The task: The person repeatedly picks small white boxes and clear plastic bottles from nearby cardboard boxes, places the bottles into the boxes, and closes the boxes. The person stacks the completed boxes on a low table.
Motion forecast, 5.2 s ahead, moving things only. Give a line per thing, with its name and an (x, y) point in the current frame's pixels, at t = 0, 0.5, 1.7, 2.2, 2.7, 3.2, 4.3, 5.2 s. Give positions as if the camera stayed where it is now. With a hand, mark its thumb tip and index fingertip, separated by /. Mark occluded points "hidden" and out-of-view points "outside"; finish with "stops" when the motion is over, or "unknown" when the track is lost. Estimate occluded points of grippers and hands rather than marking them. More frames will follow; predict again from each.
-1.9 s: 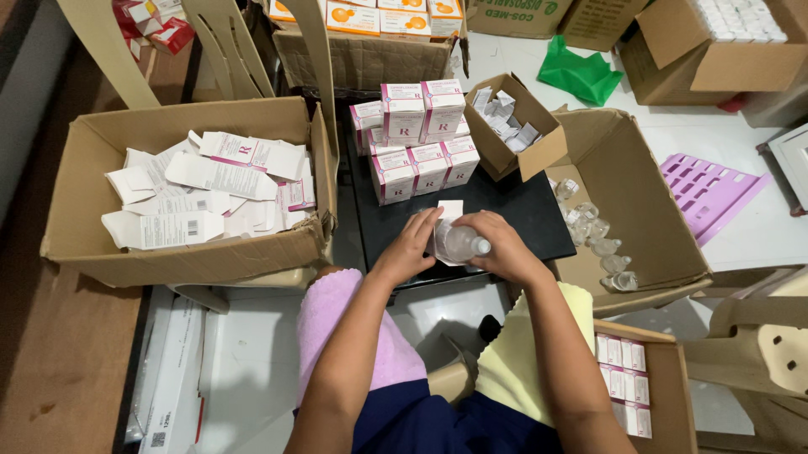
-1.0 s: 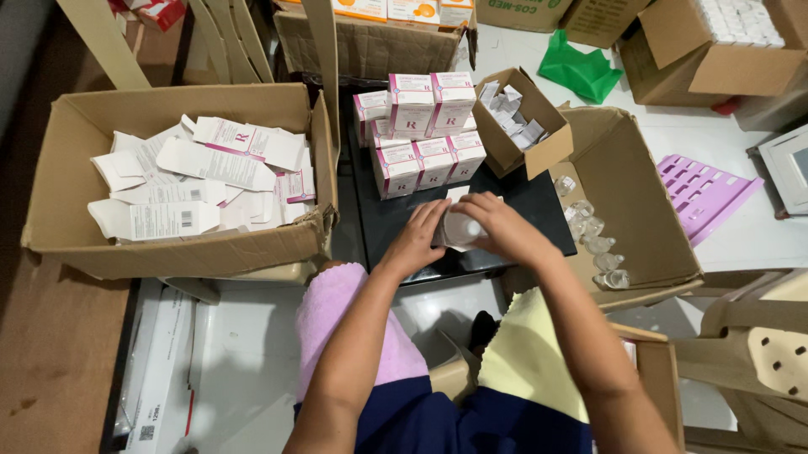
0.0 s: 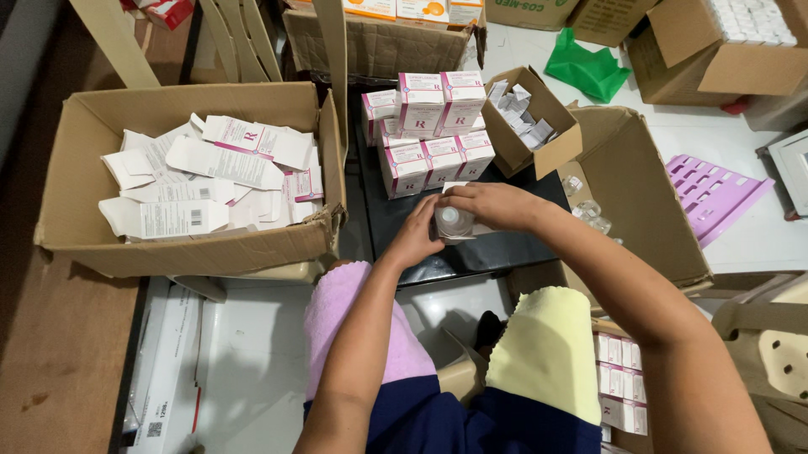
white and pink medicine carton: (452, 223) (448, 225) (454, 220) (453, 222) (454, 222) (456, 222) (454, 220) (478, 185)
right hand: (469, 218)/(437, 204) (472, 227)/(443, 197) (460, 228)/(445, 212) (454, 229)/(445, 214) (454, 230)/(442, 214) (446, 235)/(439, 214) (448, 241)/(450, 225) (481, 206)/(491, 187)

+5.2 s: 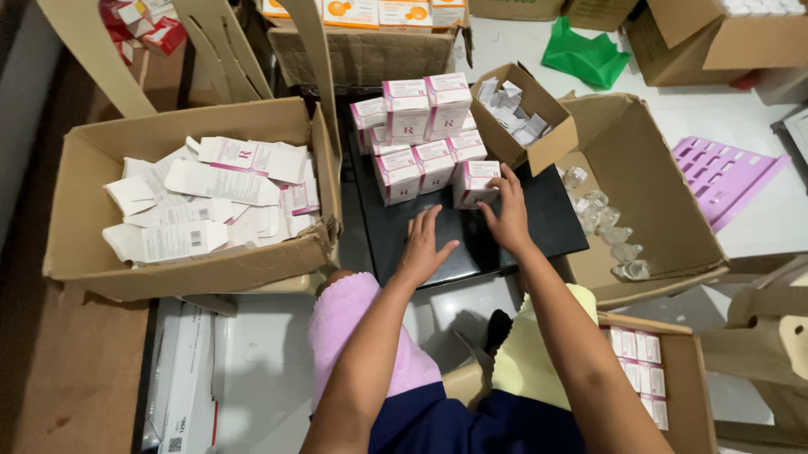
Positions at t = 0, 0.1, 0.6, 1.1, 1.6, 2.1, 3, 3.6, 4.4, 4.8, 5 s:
white and pink medicine carton: (476, 184) (475, 185) (494, 190) stops
white and pink medicine carton: (246, 158) (246, 158) (246, 158) (246, 158) (246, 158) (246, 158) (246, 158) (246, 158) (246, 158) (264, 158) (260, 153)
clear plastic bottle: hidden hidden hidden hidden (529, 219) (537, 231) (624, 201) (437, 234) (435, 240) stops
clear plastic bottle: hidden hidden hidden hidden (624, 148) (599, 174) (706, 188) (495, 244) (485, 248) (489, 239) (489, 239)
left hand: (456, 243)/(436, 204) (456, 245)/(440, 207) (544, 238)/(546, 223) (605, 196)/(610, 190) (609, 193)/(609, 185) (608, 193)/(609, 187) (621, 215)/(637, 176) (457, 246)/(422, 220) (294, 195)/(293, 176) (299, 196)/(308, 189) (295, 184)/(302, 175)
right hand: (482, 205)/(490, 186) (482, 209)/(488, 190) (562, 208)/(566, 197) (573, 245)/(573, 242) (530, 236)/(530, 232) (552, 222)/(562, 225) (643, 216)/(646, 203) (482, 244)/(489, 225) (474, 273)/(472, 249) (467, 279)/(467, 257) (473, 287)/(471, 264)

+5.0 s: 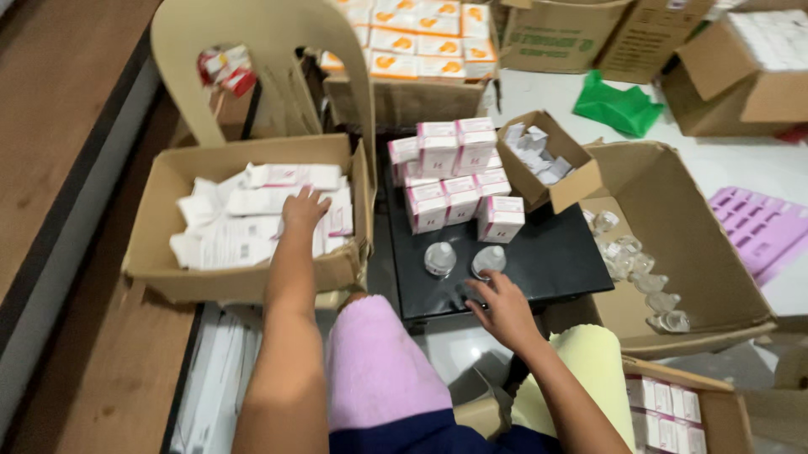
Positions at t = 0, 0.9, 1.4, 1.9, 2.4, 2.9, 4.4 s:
white and pink medicine carton: (293, 180) (513, 256) (505, 262) (497, 301) (486, 300) (521, 265) (406, 233)
left hand: (321, 209)/(328, 201) (507, 275)/(509, 242) (496, 287)/(473, 239) (501, 297)/(495, 259) (494, 295)/(477, 252) (504, 320)/(485, 247) (488, 261)/(454, 229)
right hand: (470, 305)/(469, 283) (476, 311)/(531, 238) (485, 291)/(527, 242) (546, 249)/(541, 235) (517, 279)/(509, 272) (550, 254)/(533, 253) (542, 159)/(545, 155)

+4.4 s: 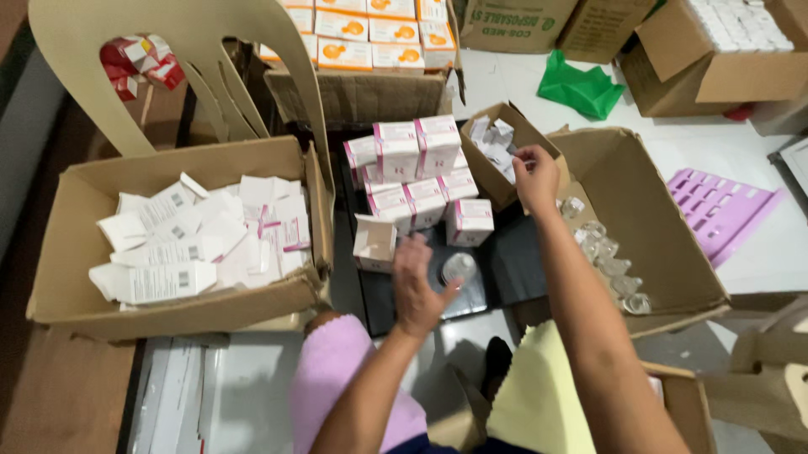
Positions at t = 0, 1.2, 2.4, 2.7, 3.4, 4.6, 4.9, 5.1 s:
white and pink medicine carton: (374, 245) (374, 245) (374, 245) (374, 245) (374, 245) (481, 278) (458, 280) (470, 271)
clear plastic bottle: (458, 269) (458, 268) (460, 268) (460, 272) (469, 284) (530, 321) (484, 285) (507, 274)
folded paper leaflet: (520, 164) (522, 228) (467, 292) (481, 274) (470, 299) (508, 329) (469, 296) (490, 272)
left hand: (463, 280)/(427, 248) (461, 273)/(450, 252) (477, 287)/(447, 255) (475, 283)/(458, 255) (484, 299)/(466, 268) (480, 308)/(462, 267) (477, 311)/(453, 273) (483, 310)/(461, 278)
right hand: (515, 161)/(518, 156) (538, 221)/(540, 219) (461, 305)/(475, 295) (463, 307)/(497, 265) (469, 299)/(482, 274) (513, 363)/(547, 300) (475, 309)/(488, 280) (489, 289)/(518, 265)

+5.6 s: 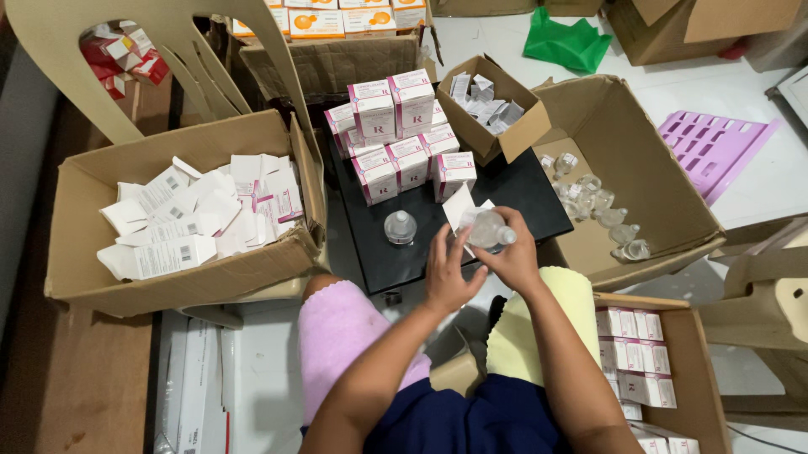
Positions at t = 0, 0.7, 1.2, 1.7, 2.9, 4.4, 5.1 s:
white and pink medicine carton: (467, 227) (454, 232) (452, 226) (452, 225) (457, 229) (451, 204) (428, 177)
clear plastic bottle: (487, 231) (465, 235) (460, 225) (460, 224) hidden hidden hidden
left hand: (486, 267)/(464, 224) (460, 258)/(437, 214) (457, 251)/(435, 210) (459, 249)/(435, 208) (451, 244)/(450, 229) (440, 213)/(431, 184) (431, 183)/(422, 163)
right hand: (473, 247)/(494, 211) (474, 259)/(463, 215) (467, 247)/(461, 207) (470, 247)/(460, 209) (474, 202)/(473, 196) (466, 185)/(452, 151) (474, 178)/(458, 156)

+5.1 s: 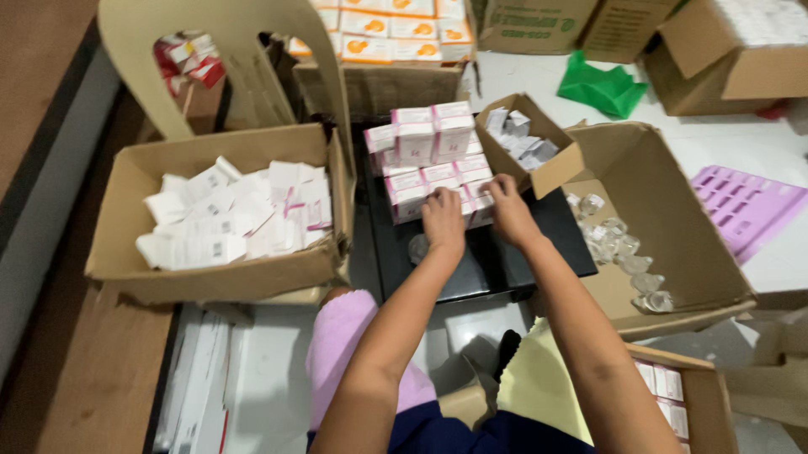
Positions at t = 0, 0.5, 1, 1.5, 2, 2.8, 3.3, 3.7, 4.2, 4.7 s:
white and pink medicine carton: (194, 251) (194, 251) (159, 262) (427, 205) (483, 263) (477, 266) (477, 267) (476, 270) (477, 265) (496, 254)
left hand: (454, 212)/(447, 193) (310, 203)/(289, 190) (212, 239)/(208, 232) (394, 203)/(394, 179) (482, 317)/(454, 227) (476, 290)/(458, 241) (471, 284)/(467, 259) (473, 287)/(464, 262) (460, 280)/(479, 254) (514, 296)/(462, 236)
right hand: (498, 213)/(484, 190) (453, 218)/(442, 192) (449, 243)/(438, 226) (467, 266)/(483, 217) (475, 280)/(484, 239) (490, 286)/(507, 251) (497, 265)/(499, 249) (502, 259)/(499, 255) (485, 277)/(493, 256) (536, 248)/(513, 242)

